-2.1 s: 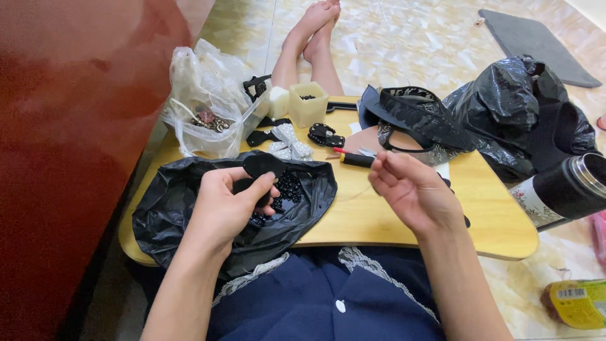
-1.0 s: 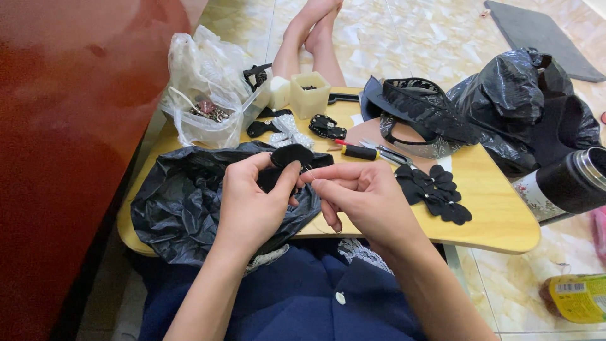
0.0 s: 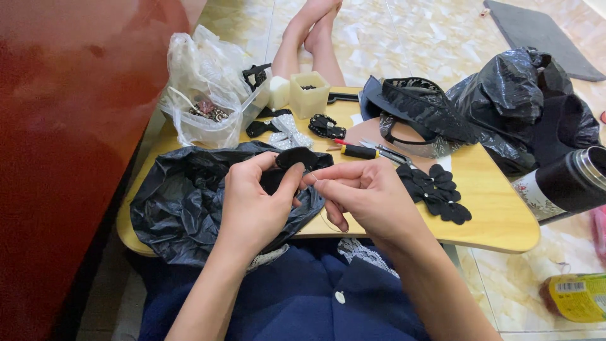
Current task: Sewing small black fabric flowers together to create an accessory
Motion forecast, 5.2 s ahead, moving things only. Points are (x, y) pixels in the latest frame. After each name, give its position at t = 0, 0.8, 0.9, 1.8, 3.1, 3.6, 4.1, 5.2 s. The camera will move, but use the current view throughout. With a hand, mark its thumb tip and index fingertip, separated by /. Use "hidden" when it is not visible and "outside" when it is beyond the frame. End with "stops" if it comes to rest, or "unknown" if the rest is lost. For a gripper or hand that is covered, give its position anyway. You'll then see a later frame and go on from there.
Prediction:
black fabric flower with beads: (289, 167) (294, 166) (294, 166) (301, 169) (297, 177) (317, 178) (301, 165) (304, 170)
sewing needle with thread: (313, 176) (311, 172) (310, 173) (315, 173) (410, 121) (325, 160) (341, 126) (320, 157)
left hand: (296, 167)/(304, 177) (299, 166)/(305, 179) (301, 167)/(307, 181) (312, 171)/(315, 183) (312, 175)/(313, 183) (334, 181)/(333, 182) (315, 154)/(309, 154) (309, 153)/(309, 152)
right hand: (317, 191)/(303, 178) (312, 181)/(304, 175) (314, 181)/(304, 177) (312, 176)/(308, 180) (421, 116)/(412, 118) (323, 165)/(324, 159) (350, 122)/(340, 124) (326, 159)/(326, 155)

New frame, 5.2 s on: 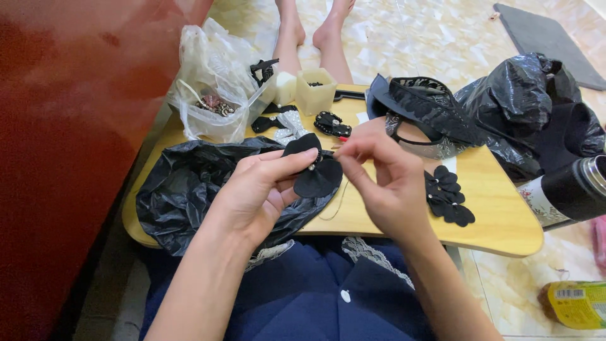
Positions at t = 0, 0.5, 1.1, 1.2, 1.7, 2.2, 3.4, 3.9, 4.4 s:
black fabric flower with beads: (312, 166) (314, 165) (321, 165) (321, 165) (325, 167) (335, 169) (321, 172) (311, 163) (315, 162)
sewing needle with thread: (329, 153) (328, 156) (334, 153) (334, 152) (339, 155) (346, 157) (337, 151) (352, 152) (335, 162)
left hand: (319, 150)/(318, 149) (318, 148)/(319, 149) (325, 150)/(330, 149) (325, 151)/(330, 149) (329, 154)/(332, 151) (337, 156)/(337, 155) (329, 160)/(332, 156) (313, 151)/(319, 151) (317, 151)/(322, 150)
right hand: (335, 156)/(335, 152) (332, 159)/(333, 155) (334, 159)/(335, 156) (334, 159)/(336, 157) (336, 159)/(340, 158) (334, 167)/(344, 159) (344, 147)/(337, 139) (360, 160)/(359, 156) (326, 171)/(326, 154)

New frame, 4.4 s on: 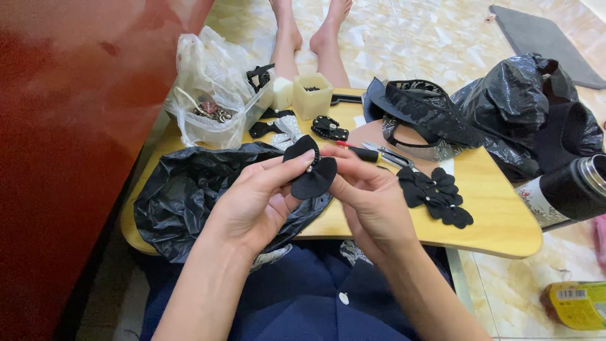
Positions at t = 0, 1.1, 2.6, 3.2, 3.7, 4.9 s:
black fabric flower with beads: (310, 168) (320, 179) (280, 168) (277, 172) (260, 165) (286, 164)
sewing needle with thread: (329, 167) (338, 167) (317, 157) (360, 136) (377, 125) (296, 159)
left hand: (312, 157)/(317, 155) (326, 165)/(333, 164) (284, 157)/(279, 169) (277, 158)/(278, 170) (261, 153)/(258, 155) (288, 151)/(288, 158)
right hand: (320, 176)/(320, 159) (325, 166)/(326, 164) (322, 155)/(325, 144) (365, 131)/(367, 127) (376, 126)/(380, 134) (301, 172)/(302, 180)

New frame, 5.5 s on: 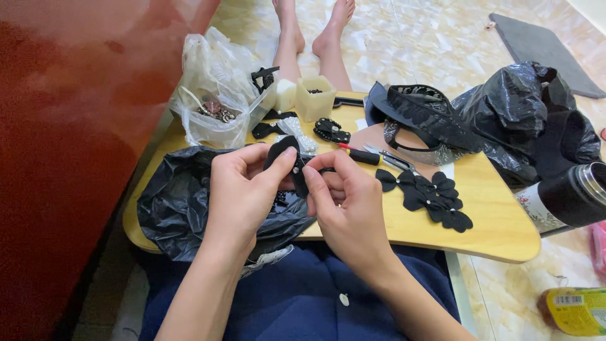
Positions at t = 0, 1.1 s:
black fabric flower with beads: (294, 168) (305, 208)
sewing needle with thread: (302, 165) (392, 125)
left hand: (295, 152)/(299, 154) (315, 197)/(314, 204)
right hand: (305, 172)/(308, 178) (391, 121)/(382, 131)

